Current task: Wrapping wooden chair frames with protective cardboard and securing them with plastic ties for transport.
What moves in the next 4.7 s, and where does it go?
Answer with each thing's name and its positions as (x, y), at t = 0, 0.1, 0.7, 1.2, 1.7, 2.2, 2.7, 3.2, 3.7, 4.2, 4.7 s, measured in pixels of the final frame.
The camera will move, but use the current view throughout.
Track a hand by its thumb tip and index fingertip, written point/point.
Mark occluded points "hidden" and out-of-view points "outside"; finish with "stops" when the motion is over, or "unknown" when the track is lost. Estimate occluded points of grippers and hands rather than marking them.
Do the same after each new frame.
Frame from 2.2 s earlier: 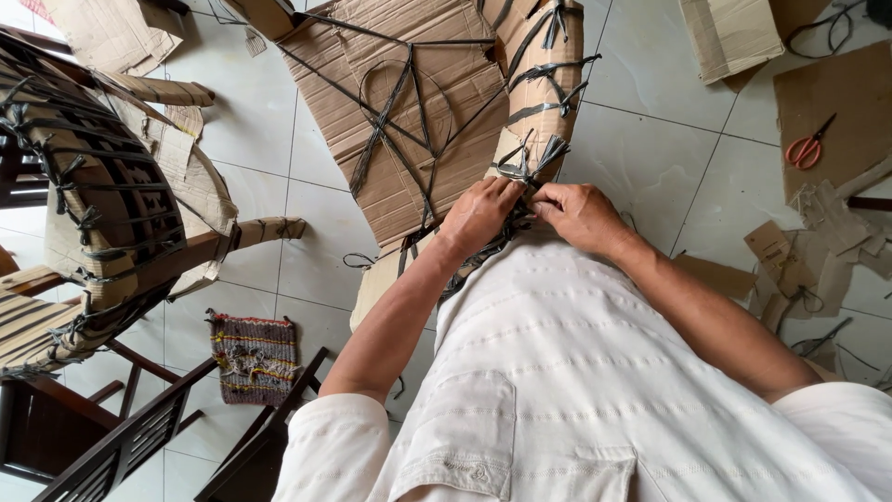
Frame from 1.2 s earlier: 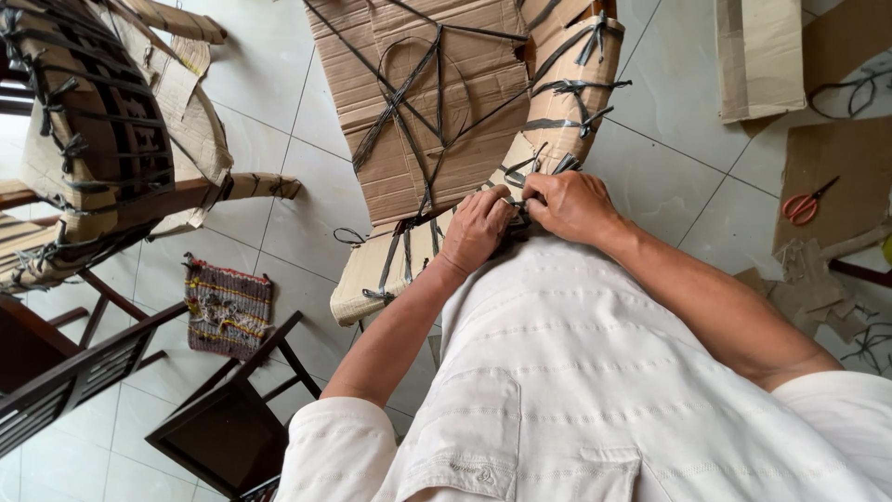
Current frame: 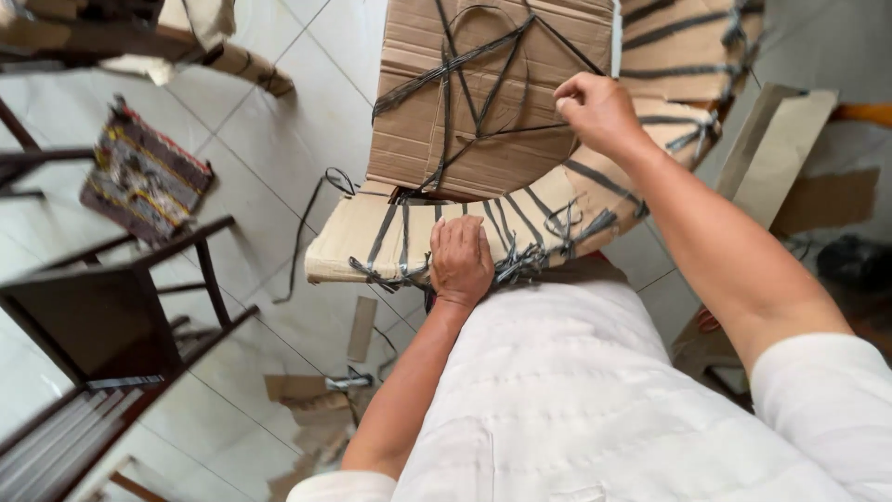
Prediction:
long gray plastic tie strip: (491, 14) (491, 14) (491, 14) (470, 174) (535, 229) (610, 295) (821, 250) outside (868, 226) (851, 242) (877, 259)
left hand: (480, 230)/(482, 221) (478, 230)/(478, 220) (475, 221)/(468, 213) (485, 225)/(471, 205) (530, 227)/(548, 238) (606, 284)/(607, 292) (787, 242)/(777, 247) outside (853, 220)/(862, 207) (842, 243)/(834, 234) (870, 264)/(850, 260)
right hand: (564, 103)/(555, 102) (544, 102)/(537, 101) (523, 111)/(528, 111) (511, 200)/(514, 192) (560, 276)/(563, 277) (631, 294)/(633, 303) (856, 266)/(826, 277) outside/(889, 218) (869, 237)/(871, 232) (854, 236)/(837, 240) (875, 242)/(855, 246)

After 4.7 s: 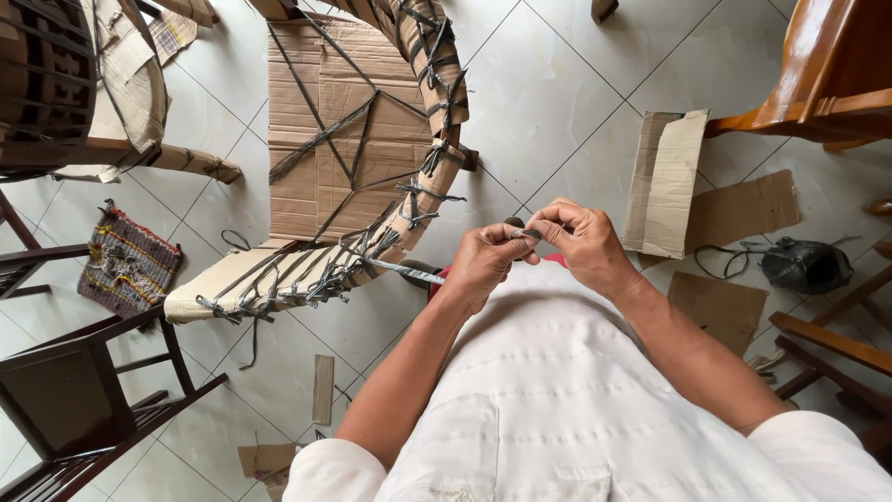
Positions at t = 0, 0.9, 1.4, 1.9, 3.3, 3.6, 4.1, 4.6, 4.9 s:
long gray plastic tie strip: (527, 233) (513, 231) (522, 230) (528, 231) (534, 243) (563, 240) (614, 226) (649, 147) (678, 44)
left hand: (536, 239)/(530, 239) (521, 238)/(519, 232) (524, 245)/(528, 229) (522, 238)/(525, 237) (533, 236)/(538, 262) (557, 235)/(566, 254) (605, 222)/(612, 241) (637, 138)/(634, 159) (663, 32)/(649, 57)
right hand: (536, 221)/(530, 227) (525, 229)/(520, 219) (531, 218)/(532, 220) (537, 215)/(537, 223) (527, 242)/(515, 228) (568, 230)/(575, 241) (639, 203)/(650, 224) (690, 123)/(693, 148) (719, 16)/(714, 32)

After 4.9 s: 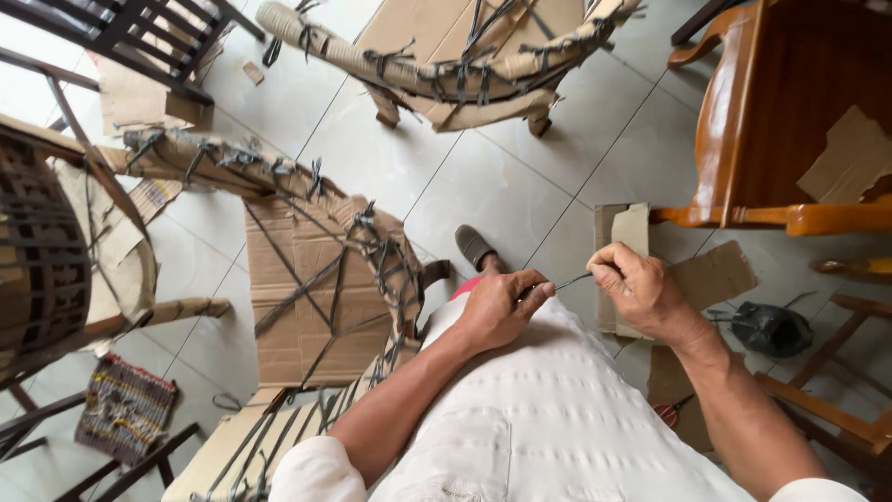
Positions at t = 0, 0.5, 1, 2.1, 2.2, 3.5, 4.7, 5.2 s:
long gray plastic tie strip: (569, 282) (539, 203) (489, 142) outside outside (399, 38) outside (339, 12)
left hand: (551, 287)/(548, 294) (525, 209)/(528, 223) (474, 155)/(481, 168) (385, 13)/(394, 33) (361, 17)/(367, 39) (384, 144)/(394, 144) (346, 24)/(344, 9) (349, 14)/(366, 32)
right hand: (594, 265)/(594, 273) (558, 185)/(560, 196) (505, 112)/(513, 127) outside outside (408, 77)/(409, 89) (357, 9)/(366, 20) outside

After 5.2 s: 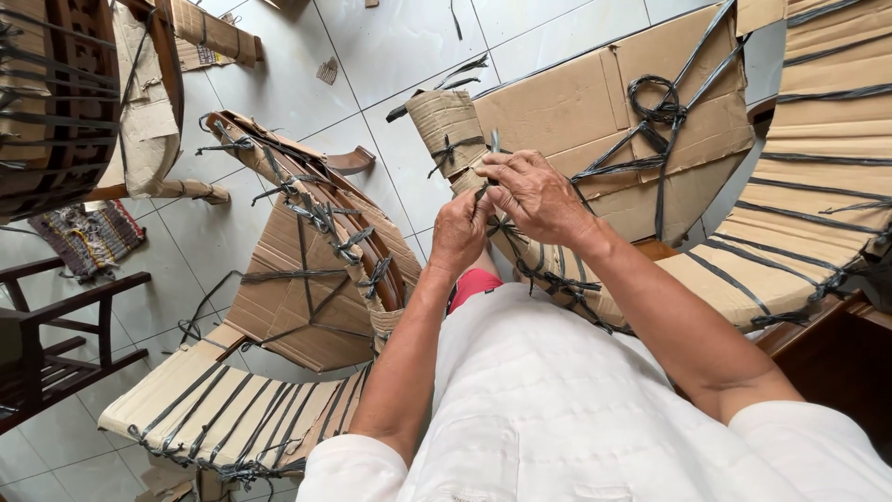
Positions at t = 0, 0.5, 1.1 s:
long gray plastic tie strip: (482, 188) (473, 190) (464, 189)
left hand: (491, 192)/(496, 205) (463, 194)/(463, 171) (448, 182)/(465, 177)

